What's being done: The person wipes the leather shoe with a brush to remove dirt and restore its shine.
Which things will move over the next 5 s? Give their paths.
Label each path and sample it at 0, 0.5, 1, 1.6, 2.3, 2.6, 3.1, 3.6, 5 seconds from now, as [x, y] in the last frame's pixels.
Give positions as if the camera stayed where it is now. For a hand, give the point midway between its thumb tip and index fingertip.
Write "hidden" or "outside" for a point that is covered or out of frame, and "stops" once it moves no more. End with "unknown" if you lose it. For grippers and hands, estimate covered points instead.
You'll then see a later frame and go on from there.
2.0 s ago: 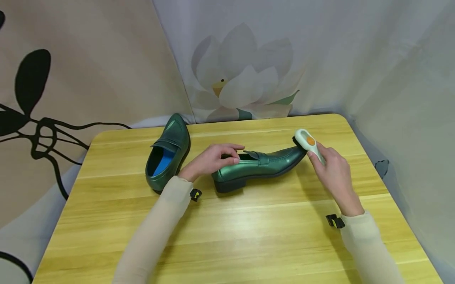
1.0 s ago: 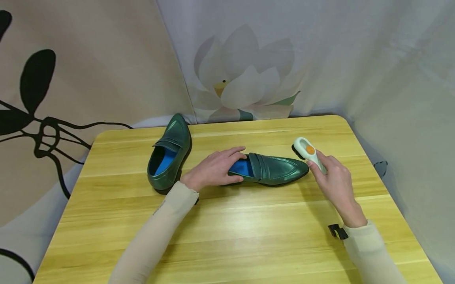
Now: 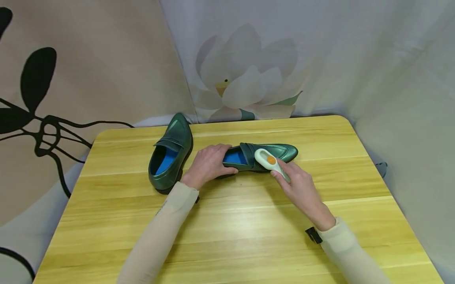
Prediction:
white and orange shoe brush: [272, 163] [254, 149] [258, 154] [262, 154] [264, 154] [272, 167] [268, 150] [273, 154] [281, 150]
right hand: [271, 166] [252, 150] [256, 156] [260, 157] [262, 156] [269, 170] [265, 152] [270, 157] [279, 152]

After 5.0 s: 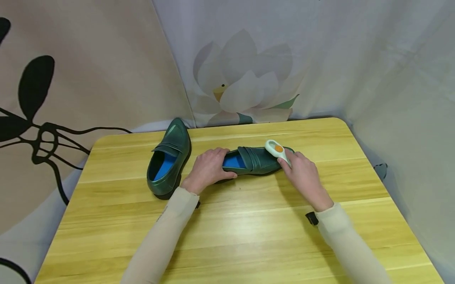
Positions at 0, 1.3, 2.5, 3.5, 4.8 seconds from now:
white and orange shoe brush: [279, 152] [303, 149] [261, 157] [267, 161] [282, 150]
right hand: [277, 154] [300, 154] [260, 160] [266, 166] [280, 155]

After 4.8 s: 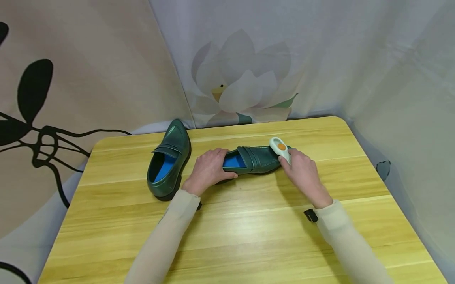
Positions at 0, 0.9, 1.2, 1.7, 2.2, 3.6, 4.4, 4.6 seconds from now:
white and orange shoe brush: [282, 150] [275, 153] [302, 148] [305, 161] [296, 143] [303, 153] [279, 157] [290, 153]
right hand: [280, 155] [274, 157] [299, 154] [302, 165] [295, 147] [301, 162] [280, 160] [288, 157]

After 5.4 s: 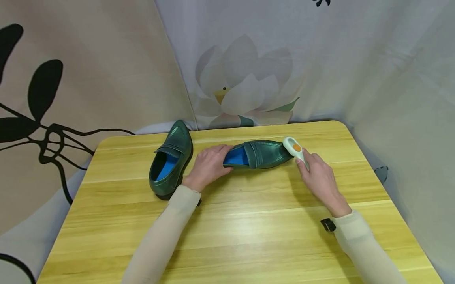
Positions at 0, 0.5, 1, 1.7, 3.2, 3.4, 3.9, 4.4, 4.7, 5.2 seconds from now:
green leather loafer: [255, 155] [256, 152] [255, 157] [256, 163] stops
white and orange shoe brush: [297, 151] [301, 149] [303, 154] [308, 159] [280, 150] [284, 150] [307, 154] [280, 150] [300, 151] [277, 155]
left hand: [229, 157] [229, 158] [232, 165] [223, 164] [226, 168] [226, 168] [221, 170] stops
right hand: [296, 154] [298, 152] [301, 157] [306, 163] [280, 153] [283, 153] [304, 158] [280, 153] [296, 155] [278, 159]

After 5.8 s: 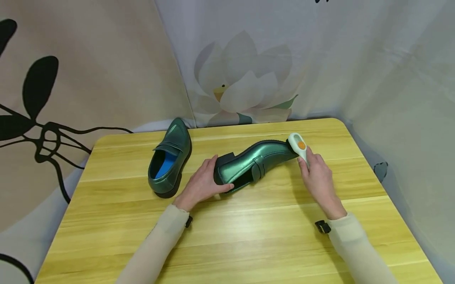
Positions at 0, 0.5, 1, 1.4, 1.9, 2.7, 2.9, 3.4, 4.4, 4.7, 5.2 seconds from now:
white and orange shoe brush: [301, 148] [286, 147] [285, 146] [265, 154] [268, 154] [268, 155] [282, 150] [259, 158] [245, 166] [260, 163] [257, 173]
left hand: [221, 169] [221, 170] [224, 167] [228, 166] [230, 167] [233, 169] stops
right hand: [298, 153] [284, 150] [284, 149] [266, 157] [267, 157] [268, 158] [280, 155] [260, 160] [247, 169] [260, 168] [258, 177]

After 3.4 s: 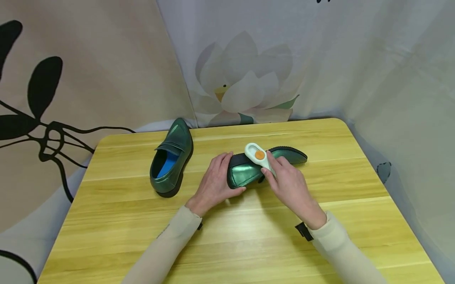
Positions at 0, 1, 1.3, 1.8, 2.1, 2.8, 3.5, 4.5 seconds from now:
white and orange shoe brush: [260, 158] [246, 166] [262, 162] [258, 173] [265, 170] [262, 176] [270, 165] [279, 155]
right hand: [261, 160] [249, 169] [261, 167] [259, 177] [265, 175] [264, 178] [272, 169] [278, 158]

